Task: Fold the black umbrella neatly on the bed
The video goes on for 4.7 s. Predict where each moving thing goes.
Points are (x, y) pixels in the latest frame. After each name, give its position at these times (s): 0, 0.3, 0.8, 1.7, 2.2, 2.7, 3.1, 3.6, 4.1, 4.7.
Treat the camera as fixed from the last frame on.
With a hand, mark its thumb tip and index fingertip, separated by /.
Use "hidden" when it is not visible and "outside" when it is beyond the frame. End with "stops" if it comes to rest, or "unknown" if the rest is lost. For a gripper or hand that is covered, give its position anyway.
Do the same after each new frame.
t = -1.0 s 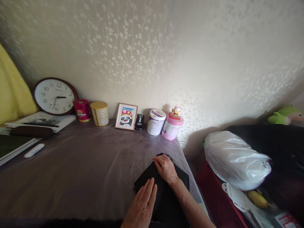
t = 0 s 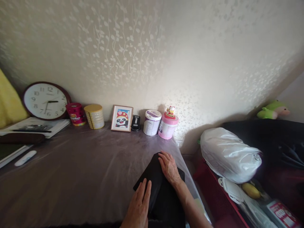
black folding umbrella: (159, 187) (160, 186) (161, 187) (154, 188) (155, 188) (156, 188) (157, 184) (154, 183) stops
left hand: (137, 211)/(150, 183) (138, 212)/(150, 182) (139, 213)/(150, 183) (142, 208)/(142, 179) (141, 209)/(151, 183) (134, 217)/(150, 183) (134, 214)/(150, 182) (137, 217)/(147, 181) (141, 216)/(144, 180) (141, 214)/(145, 180)
right hand: (161, 159)/(158, 156) (185, 171)/(185, 167) (176, 185)/(175, 178) (150, 170)/(151, 162) (147, 169)/(142, 170) (155, 162)/(150, 159) (158, 151)/(159, 152) (151, 155)/(149, 152) (156, 150)/(154, 148) (176, 170)/(176, 168)

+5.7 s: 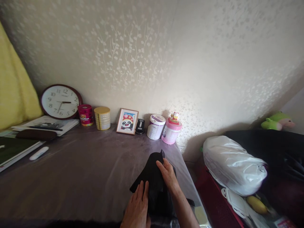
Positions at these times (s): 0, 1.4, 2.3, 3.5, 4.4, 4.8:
left hand: (143, 220)/(147, 184) (149, 205)/(153, 190) (145, 208)/(154, 183) (142, 215)/(152, 183) (141, 215)/(150, 183) (143, 213)/(149, 182)
right hand: (158, 160)/(156, 163) (145, 174)/(141, 177) (157, 153)/(153, 152) unknown

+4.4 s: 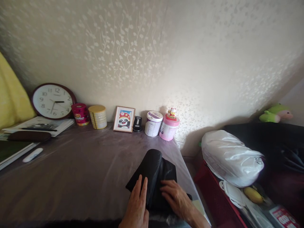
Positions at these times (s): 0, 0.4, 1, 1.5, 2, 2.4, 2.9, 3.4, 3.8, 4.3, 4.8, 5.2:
left hand: (139, 211)/(147, 179) (140, 209)/(146, 179) (139, 212)/(147, 179) (141, 213)/(147, 181) (140, 201)/(140, 190) (144, 209)/(150, 183) (138, 213)/(148, 181) (137, 215)/(146, 180) (135, 209)/(142, 176) (135, 207)/(140, 175) (134, 209)/(141, 177) (134, 212)/(142, 178)
right hand: (164, 191)/(159, 189) (179, 176)/(176, 173) (173, 166)/(171, 173) (155, 154)/(155, 155) (148, 158)/(147, 160) (145, 170)/(140, 170) (149, 154)/(145, 153) (147, 164)/(142, 163) (160, 167)/(157, 162) (174, 172)/(172, 169) (166, 165)/(165, 171) (155, 156)/(154, 157)

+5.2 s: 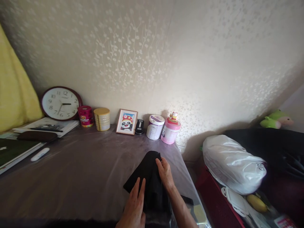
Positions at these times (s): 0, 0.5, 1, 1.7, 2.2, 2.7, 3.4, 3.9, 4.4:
black folding umbrella: (150, 181) (148, 185) (147, 182) (146, 181) (148, 179) (150, 182) (156, 179) (161, 189) (156, 184)
left hand: (136, 215)/(144, 181) (135, 211)/(141, 184) (142, 202)/(148, 191) (133, 195)/(145, 183) unknown
right hand: (157, 159)/(156, 160) (147, 160)/(148, 157) (145, 161)/(143, 163) (146, 163)/(141, 163) (165, 160)/(162, 157) (175, 177)/(170, 176) unknown

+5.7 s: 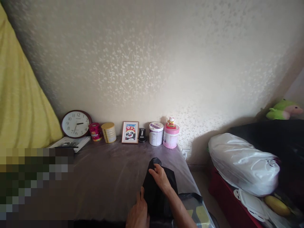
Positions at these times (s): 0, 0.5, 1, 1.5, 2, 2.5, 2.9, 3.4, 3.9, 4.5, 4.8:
left hand: (142, 216)/(144, 188) (142, 213)/(141, 194) (141, 209)/(150, 189) (143, 201)/(148, 187) (141, 217)/(147, 187) (143, 214)/(145, 185) (143, 215)/(145, 186) (143, 217)/(146, 186) (143, 217)/(147, 193) (146, 206)/(146, 185) (145, 208)/(146, 187)
right hand: (150, 170)/(151, 165) (147, 171)/(145, 172) (145, 178)/(141, 180) (149, 162)/(147, 166) (153, 168)/(150, 166) (176, 175)/(175, 177) (172, 175)/(173, 183) (156, 162)/(156, 166) (148, 165)/(148, 165) (144, 171)/(142, 176) (141, 176)/(139, 180)

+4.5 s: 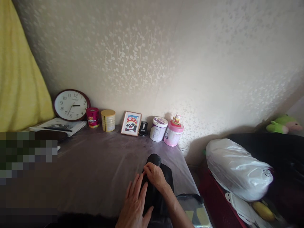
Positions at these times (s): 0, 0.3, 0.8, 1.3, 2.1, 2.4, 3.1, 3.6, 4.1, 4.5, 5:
left hand: (146, 203)/(148, 182) (145, 205)/(148, 184) (143, 207)/(145, 183) (144, 207)/(146, 183) (141, 211)/(144, 182) (141, 215)/(144, 182) (140, 215)/(143, 183) (142, 211)/(142, 179) (143, 210)/(147, 185) (141, 209)/(144, 184) (142, 207)/(145, 184)
right hand: (146, 166)/(144, 172) (144, 172)/(141, 175) (149, 165)/(145, 168) (166, 156)/(162, 156) (172, 174)/(170, 176) (168, 172)/(167, 173) (152, 165)/(152, 162) (147, 168)/(145, 171) (146, 175)/(142, 176) (147, 168)/(142, 171) (158, 155)/(155, 153)

